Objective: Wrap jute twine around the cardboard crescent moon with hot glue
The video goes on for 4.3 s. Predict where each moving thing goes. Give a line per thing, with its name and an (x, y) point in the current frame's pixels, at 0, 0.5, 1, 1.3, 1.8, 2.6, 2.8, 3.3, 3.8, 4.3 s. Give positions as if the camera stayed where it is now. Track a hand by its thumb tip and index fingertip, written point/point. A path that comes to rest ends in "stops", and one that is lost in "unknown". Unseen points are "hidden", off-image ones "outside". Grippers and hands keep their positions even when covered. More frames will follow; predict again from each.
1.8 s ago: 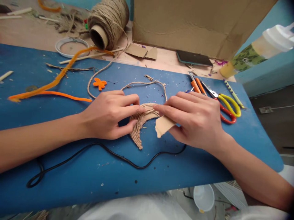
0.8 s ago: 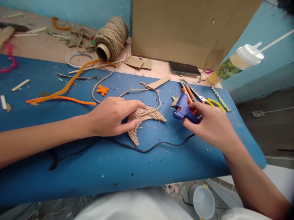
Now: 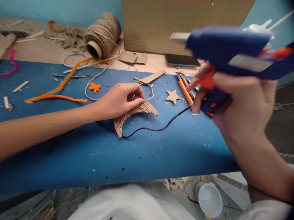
twine-covered cardboard crescent moon: (132, 111) (127, 114) (127, 109) stops
blue hot glue gun: hidden (226, 70) (173, 102) (160, 107) (157, 108) (155, 107) (155, 107) (155, 107) (156, 108) (157, 108)
jute twine strand: (149, 87) (152, 94) (128, 86) (121, 85) stops
left hand: (143, 101)/(139, 102) (152, 105)/(148, 105) (129, 94)/(124, 98) (122, 90)/(119, 97) (122, 90)/(120, 96) (121, 90)/(120, 96) (121, 89)/(119, 95) (120, 89)/(119, 95) (121, 90)/(119, 95) (123, 91)/(120, 95)
right hand: (207, 73)/(204, 81) (195, 85)/(194, 88) (160, 114)/(167, 117) (151, 120)/(163, 123) (158, 122)/(164, 121) (157, 118)/(165, 121) (156, 118)/(166, 120) (156, 117)/(167, 119) (157, 120)/(167, 120) (158, 121)/(169, 120)

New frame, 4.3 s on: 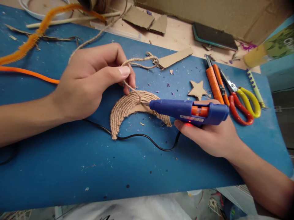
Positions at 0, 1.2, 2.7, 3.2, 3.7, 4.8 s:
blue hot glue gun: (191, 112) (197, 114) hidden hidden hidden (190, 88)
jute twine strand: (127, 62) (127, 62) (127, 62) (128, 61) (128, 61) (139, 66)
left hand: (133, 74)/(127, 81) (135, 75)/(127, 80) (134, 76)/(126, 80) (135, 74)/(126, 81) (142, 76)/(126, 80) (124, 111)/(131, 104)

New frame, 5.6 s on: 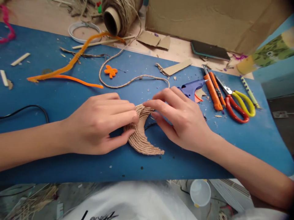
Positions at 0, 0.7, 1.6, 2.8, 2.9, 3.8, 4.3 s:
twine-covered cardboard crescent moon: (139, 131) (137, 130) (138, 130) (137, 131) (137, 131) (139, 102) (140, 100)
left hand: (133, 125)/(132, 129) (130, 127)/(135, 129) (132, 126)/(134, 130) (132, 126)/(141, 125) (132, 125)/(142, 123) (132, 117)/(144, 93) (135, 165)/(123, 170)
right hand: (158, 112)/(145, 109) (149, 111)/(151, 116) (149, 113)/(151, 119) (157, 113)/(151, 119) (156, 114)/(151, 119) (167, 128)/(166, 131) (186, 155)/(183, 161)

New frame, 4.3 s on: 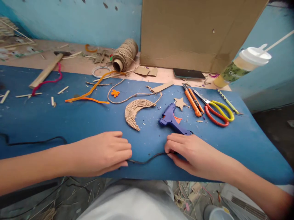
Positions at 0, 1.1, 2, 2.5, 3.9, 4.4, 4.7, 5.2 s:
twine-covered cardboard crescent moon: (133, 110) (131, 118) (132, 121) (132, 120) (133, 121) (133, 121) (133, 121) (130, 122)
cardboard strip: (163, 87) (163, 81) (133, 118) (138, 108) (139, 113) (140, 114) (147, 107) (139, 111)
left hand: (129, 158)/(119, 163) (129, 129)/(130, 114) (128, 120)/(126, 121) (129, 121)/(126, 121) (129, 121)/(127, 121) (129, 122)/(127, 122) (128, 120)/(126, 121) (130, 115)/(125, 114)
right hand: (172, 153)/(170, 159) (164, 85)/(165, 86) (133, 111)/(138, 118) (134, 102)/(140, 110) (139, 107)/(147, 114) (140, 107)/(149, 115) (142, 105)/(145, 110) (137, 109)/(140, 113)

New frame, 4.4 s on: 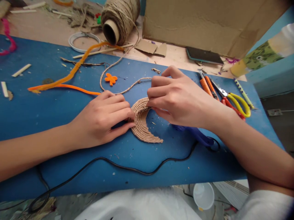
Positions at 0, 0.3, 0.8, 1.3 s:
cardboard strip: (146, 109) (156, 100) (148, 106) (183, 57)
left hand: (134, 121)/(131, 121) (133, 119)/(130, 121) (138, 115)/(131, 113) (120, 84)/(101, 74)
right hand: (150, 101)/(160, 111) (154, 100)/(157, 105) (151, 106)/(154, 113) (193, 46)/(205, 3)

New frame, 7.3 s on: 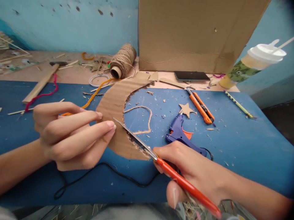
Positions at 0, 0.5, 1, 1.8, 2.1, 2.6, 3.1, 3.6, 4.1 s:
twine-covered cardboard crescent moon: (113, 110) (114, 109) (116, 107) (112, 107) (114, 112) (119, 122) (124, 123) (142, 126) (156, 114)
blue hot glue gun: (179, 131) (179, 131) (179, 131) (179, 131) (179, 131) (179, 131) (178, 134) (229, 124) (247, 93)
red and yellow scissors: (168, 169) (168, 163) (167, 163) (164, 171) (174, 173) (212, 105) (210, 106) stops
right hand: outside/(170, 177) (162, 204)/(167, 176) (165, 206)/(167, 175) (171, 202)/(163, 177) (172, 219)/(169, 176) (200, 105)/(220, 107) (180, 142)/(186, 135) (213, 131)/(208, 126) (211, 107)/(214, 107)

